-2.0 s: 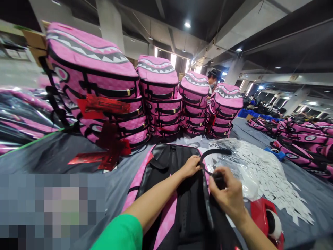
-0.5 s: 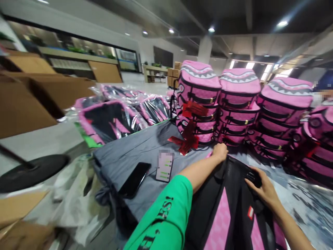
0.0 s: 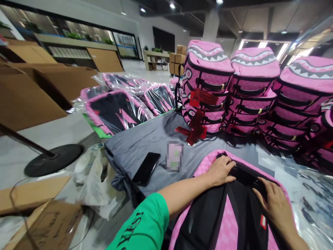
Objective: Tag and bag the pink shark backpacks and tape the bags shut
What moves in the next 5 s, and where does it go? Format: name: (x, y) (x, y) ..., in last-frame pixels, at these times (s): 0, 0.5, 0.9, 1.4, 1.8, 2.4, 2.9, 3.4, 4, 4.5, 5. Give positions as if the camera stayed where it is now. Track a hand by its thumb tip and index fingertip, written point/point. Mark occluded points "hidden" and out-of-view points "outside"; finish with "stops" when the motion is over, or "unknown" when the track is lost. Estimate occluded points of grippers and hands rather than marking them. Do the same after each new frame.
pink shark backpack: (232, 212) (233, 218) (227, 213) (228, 206) (228, 193) (234, 202) (227, 195) (224, 229) (225, 221) (226, 216) (236, 239)
clear plastic bag: hidden hidden hidden hidden hidden hidden hidden hidden outside outside (273, 209)
left hand: (237, 178)/(236, 164) (255, 182)/(243, 163) (247, 193)/(244, 175) (245, 181)/(242, 169) (240, 179)/(241, 177) (236, 228)/(237, 226) (232, 204)/(237, 187) outside/(237, 215) unknown
right hand: (254, 188)/(256, 177) (247, 167)/(249, 166) (260, 169)/(259, 162) (258, 174)/(256, 164) (227, 196)/(230, 182) (241, 205)/(234, 194) (213, 244)/(207, 233) (246, 199)/(257, 189) (291, 224)/(283, 210) outside (253, 238)/(252, 237)

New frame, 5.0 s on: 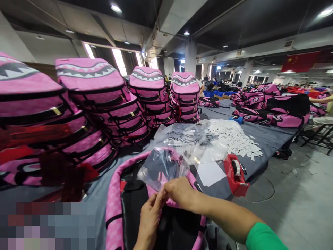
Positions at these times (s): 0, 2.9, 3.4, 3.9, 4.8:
pink shark backpack: (155, 208) (166, 215) (158, 174) stops
clear plastic bag: (165, 165) (163, 206) (163, 203) (164, 201) (149, 191)
white paper sheet: hidden hidden hidden (208, 172) (201, 205)
left hand: (163, 192)/(167, 196) outside/(80, 236) unknown
right hand: (166, 192)/(167, 192) (207, 187)/(204, 177) unknown

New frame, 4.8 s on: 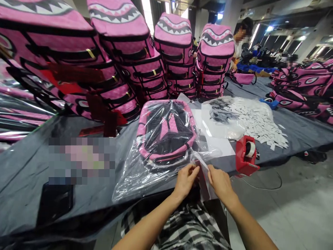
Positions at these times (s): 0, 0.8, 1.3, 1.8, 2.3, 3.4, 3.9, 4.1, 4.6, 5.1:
clear plastic bag: (161, 147) (161, 147) (161, 147) (172, 147) (176, 148) (168, 167) (180, 161) (181, 161) (174, 160) (170, 155)
white paper sheet: (204, 170) (205, 186) (207, 158) hidden hidden hidden hidden hidden hidden hidden
left hand: (198, 169)/(197, 174) (205, 183)/(206, 186) (195, 159)/(207, 152) unknown
right hand: (210, 171)/(209, 172) (219, 201)/(214, 201) (208, 135)/(204, 137) (224, 159)/(220, 151) (224, 176)/(225, 179) (233, 199)/(236, 197) (223, 179)/(226, 183) unknown

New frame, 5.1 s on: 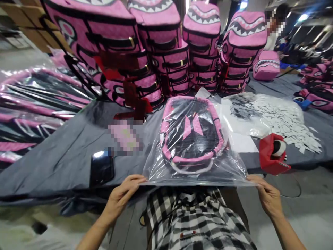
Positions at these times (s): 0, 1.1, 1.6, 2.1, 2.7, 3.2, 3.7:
clear plastic bag: (193, 144) (197, 140) (199, 139) (196, 141) (193, 140) (193, 138) (197, 138)
left hand: (139, 186)/(146, 182) (195, 171)/(189, 169) (196, 158)/(192, 163) (202, 160)/(197, 164) (203, 159)/(198, 163) (202, 159)/(198, 162) (202, 157)/(201, 161)
right hand: (255, 183)/(249, 183) (258, 159)/(250, 165) (260, 155)/(251, 162) (289, 157)/(288, 160) (282, 156)/(282, 164) (276, 167)/(276, 177) (226, 167)/(231, 167)

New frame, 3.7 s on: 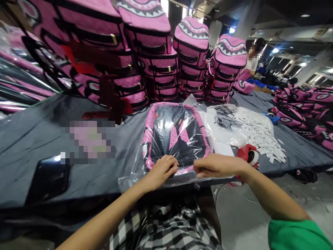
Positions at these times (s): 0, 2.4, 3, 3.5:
left hand: (179, 166)/(178, 170) (152, 170)/(153, 170) (155, 166)/(154, 169) (155, 167)/(155, 167)
right hand: (200, 178)/(205, 178) (257, 178)/(260, 185) (176, 171)/(183, 173) (168, 153)/(171, 153)

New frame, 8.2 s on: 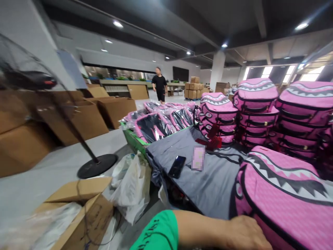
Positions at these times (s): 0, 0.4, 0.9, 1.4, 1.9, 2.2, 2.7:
pink shark backpack: (286, 198) (261, 203) (259, 193) (251, 192) (264, 196) stops
left hand: outside/(256, 249) outside outside outside/(240, 249) outside outside outside

